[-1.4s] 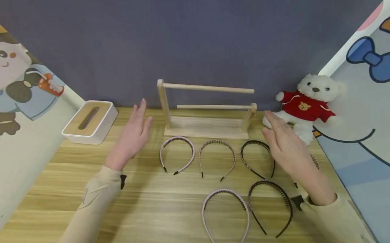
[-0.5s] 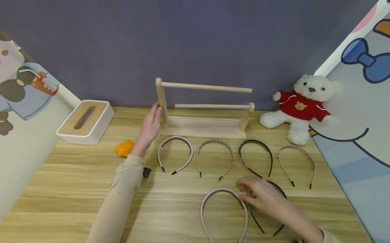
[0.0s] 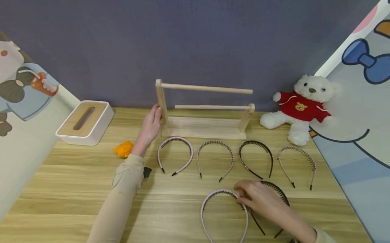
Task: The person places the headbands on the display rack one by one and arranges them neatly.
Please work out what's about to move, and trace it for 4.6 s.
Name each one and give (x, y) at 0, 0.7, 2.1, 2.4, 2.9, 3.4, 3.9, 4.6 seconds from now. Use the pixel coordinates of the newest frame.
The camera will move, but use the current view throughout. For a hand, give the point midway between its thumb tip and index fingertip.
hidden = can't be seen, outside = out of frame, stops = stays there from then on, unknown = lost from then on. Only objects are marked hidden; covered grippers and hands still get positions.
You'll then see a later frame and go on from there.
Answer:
light pink wrapped headband: (222, 191) (224, 190) (235, 156) (238, 146) (246, 127) (255, 106) (262, 95) (262, 79)
right hand: (237, 199) (238, 201) (253, 166) (260, 159) (267, 144) (273, 126) (276, 115) (274, 97)

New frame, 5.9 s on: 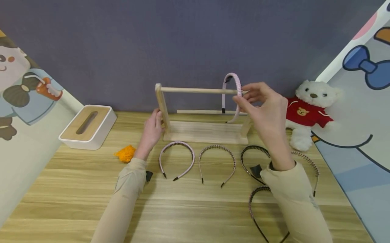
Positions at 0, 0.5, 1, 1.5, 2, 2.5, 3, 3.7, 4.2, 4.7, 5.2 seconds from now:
light pink wrapped headband: (233, 75) (214, 74) (199, 72) (183, 73) (171, 78) (169, 82) (168, 85) stops
right hand: (241, 93) (221, 93) (205, 92) (187, 93) (173, 95) (169, 98) (171, 97) (198, 106) (229, 124) (245, 135) (261, 154)

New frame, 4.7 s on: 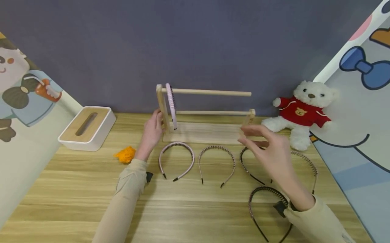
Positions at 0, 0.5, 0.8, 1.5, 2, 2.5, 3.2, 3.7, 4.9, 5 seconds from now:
black headband with purple sequins: (269, 188) (269, 188) (269, 188) (269, 188) (268, 189) (267, 189) (264, 185) (263, 178) (266, 153) (266, 150)
right hand: (244, 135) (260, 154) (266, 167) (279, 191) (281, 197) (280, 197) (279, 195) (282, 190) (288, 166) (288, 164)

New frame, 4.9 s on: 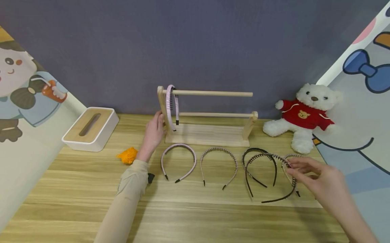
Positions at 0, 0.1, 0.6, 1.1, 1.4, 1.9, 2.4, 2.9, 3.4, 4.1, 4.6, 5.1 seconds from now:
black headband with purple sequins: (268, 155) (267, 152) (263, 138) (259, 118) (259, 110) (265, 98) (261, 88) (251, 84) (236, 82) (217, 77) (206, 76) (196, 78)
right hand: (290, 169) (290, 166) (285, 151) (278, 137) (276, 128) (278, 116) (272, 104) (260, 101) (245, 98) (223, 93) (210, 92) (197, 94)

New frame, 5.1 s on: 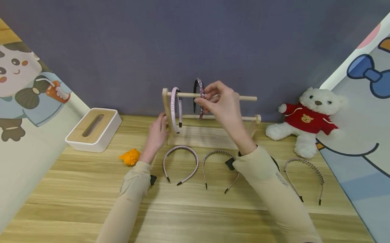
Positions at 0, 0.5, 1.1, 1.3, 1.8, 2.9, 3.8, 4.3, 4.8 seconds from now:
black headband with purple sequins: (199, 80) (193, 89) stops
right hand: (201, 96) (193, 102) (192, 103) (192, 103) (194, 102) (255, 106) (302, 137) (315, 158) (321, 166)

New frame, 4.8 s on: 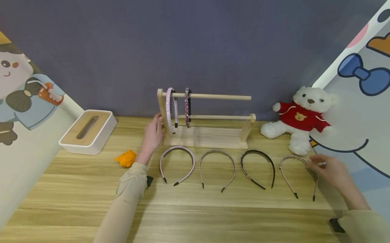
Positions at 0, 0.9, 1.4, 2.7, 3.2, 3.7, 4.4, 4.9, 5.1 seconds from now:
thin pink beaded headband: (297, 157) (297, 158) (298, 157) (301, 127) (299, 117) (295, 107) (285, 98) (278, 90) (274, 86)
right hand: (314, 163) (314, 168) (317, 167) (322, 144) (320, 138) (311, 128) (300, 120) (289, 113) (285, 110)

